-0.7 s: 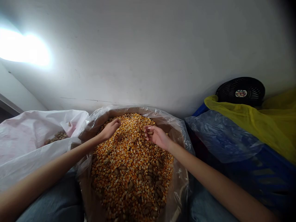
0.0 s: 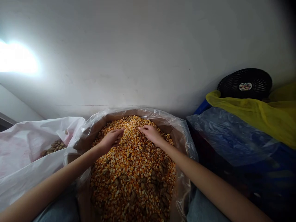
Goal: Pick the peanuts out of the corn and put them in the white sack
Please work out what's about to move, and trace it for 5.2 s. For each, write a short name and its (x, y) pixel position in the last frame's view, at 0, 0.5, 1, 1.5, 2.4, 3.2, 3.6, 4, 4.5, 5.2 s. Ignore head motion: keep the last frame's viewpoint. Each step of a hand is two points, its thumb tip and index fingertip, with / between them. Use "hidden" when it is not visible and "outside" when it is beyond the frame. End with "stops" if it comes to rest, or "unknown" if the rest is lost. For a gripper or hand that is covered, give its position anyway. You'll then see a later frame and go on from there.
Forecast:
handful of peanuts: hidden hidden hidden hidden (125, 141) hidden hidden (133, 113) (123, 110) (125, 113)
handful of peanuts: (147, 134) (146, 133) hidden hidden hidden (171, 123) (170, 124) (166, 127) (161, 130) (162, 128)
left hand: (123, 127)/(120, 134) (143, 153)/(143, 151) (142, 148)/(141, 148) (143, 151)/(142, 150) (131, 132)/(133, 136) (159, 138)/(155, 137) (154, 142)/(153, 141) (137, 107)/(136, 111) (126, 102)/(125, 110) (129, 108)/(128, 113)
right hand: (141, 125)/(143, 132) (143, 123)/(144, 130) (149, 144)/(158, 145) (153, 149)/(159, 149) (150, 136)/(150, 134) (172, 116)/(171, 118) (168, 118)/(166, 116) (157, 137)/(158, 138) (157, 125)/(158, 129) (158, 133)/(157, 133)

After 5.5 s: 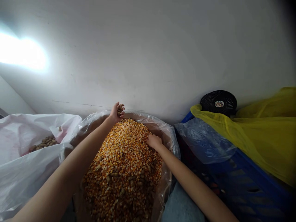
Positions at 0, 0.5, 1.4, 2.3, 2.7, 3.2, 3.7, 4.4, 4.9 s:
handful of peanuts: (154, 131) (155, 130) hidden hidden hidden hidden hidden (123, 113) hidden
left hand: (121, 102)/(123, 107) (125, 119)/(123, 118) (120, 105)/(119, 109) (125, 119)/(122, 123) (123, 119)/(120, 121) (123, 123)/(123, 122) (122, 113)/(121, 117) (13, 123)/(19, 117) (7, 142)/(22, 136)
right hand: (148, 140)/(148, 140) (154, 126)/(154, 127) (151, 145)/(150, 143) (152, 139)/(152, 139) (154, 141)/(153, 142) (152, 141)/(152, 141) (150, 140)/(151, 140) (115, 114)/(119, 113) (95, 117)/(97, 119)

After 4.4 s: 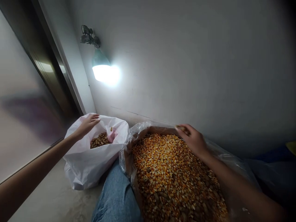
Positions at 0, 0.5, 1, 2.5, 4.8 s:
left hand: (101, 120)/(101, 116) (107, 135)/(110, 132) (148, 145)/(143, 140) (169, 151)/(169, 150) (156, 146)/(153, 145)
right hand: (176, 130)/(176, 129) (151, 127)/(150, 129) (146, 141)/(146, 138) (181, 157)/(178, 154) (207, 191)/(218, 194)

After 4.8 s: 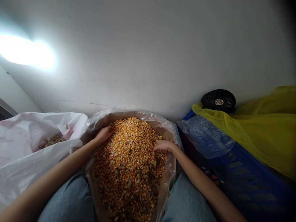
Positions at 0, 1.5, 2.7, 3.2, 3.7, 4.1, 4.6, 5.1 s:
handful of peanuts: hidden (164, 138) (158, 142) (158, 144) (159, 145) (159, 146) (160, 143) (160, 142)
handful of peanuts: hidden hidden hidden (136, 144) (135, 143) (135, 142) (132, 136) (125, 139)
left hand: (115, 132)/(114, 131) (149, 176)/(148, 176) (142, 171)/(142, 172) (145, 140)/(147, 142) (145, 155)/(144, 153) (144, 136)/(143, 140) (139, 127)/(137, 134) (130, 167)/(127, 166)
right hand: (153, 152)/(158, 151) (161, 130)/(158, 135) (156, 138)/(151, 141) (150, 147)/(148, 148) (146, 167)/(152, 162) (150, 139)/(152, 148) (153, 136)/(150, 138) (154, 135)/(154, 141)

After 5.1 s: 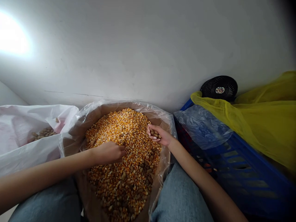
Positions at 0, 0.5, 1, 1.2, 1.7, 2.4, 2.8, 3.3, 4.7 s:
handful of peanuts: (155, 134) hidden hidden hidden (142, 150) hidden hidden hidden hidden
handful of peanuts: (117, 132) (109, 136) (100, 140) (100, 146) hidden hidden hidden hidden hidden
left hand: (123, 160)/(121, 159) (119, 155)/(118, 157) (106, 130)/(106, 138) (108, 148)/(102, 153) (103, 157)/(103, 158) (110, 164)/(109, 167) (109, 164)/(110, 165) (110, 163)/(110, 166) (109, 160)/(110, 154)
right hand: (149, 127)/(148, 133) (137, 156)/(136, 156) (123, 181)/(123, 182) (122, 168)/(121, 168) (132, 145)/(131, 145) (146, 169)/(146, 168) (146, 168)/(146, 165) (145, 170)/(146, 166) (75, 104)/(78, 104)

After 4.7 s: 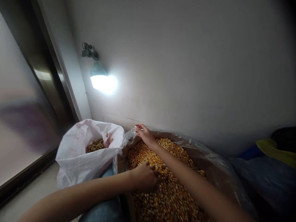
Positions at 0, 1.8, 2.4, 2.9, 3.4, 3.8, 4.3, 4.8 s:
handful of corn and peanuts: hidden hidden hidden (200, 176) (183, 155) hidden hidden hidden
left hand: (158, 191)/(157, 184) (154, 155)/(154, 152) (154, 155)/(154, 152) (154, 155)/(154, 152) (153, 153)/(152, 150) (148, 146)/(147, 143) (144, 147)/(148, 145) (152, 145)/(153, 147)
right hand: (137, 128)/(135, 127) (197, 171)/(197, 175) (207, 176)/(203, 180) (203, 168)/(197, 166) (187, 151)/(179, 148) (159, 150)/(157, 147) (148, 154)/(147, 148) (160, 150)/(164, 143)

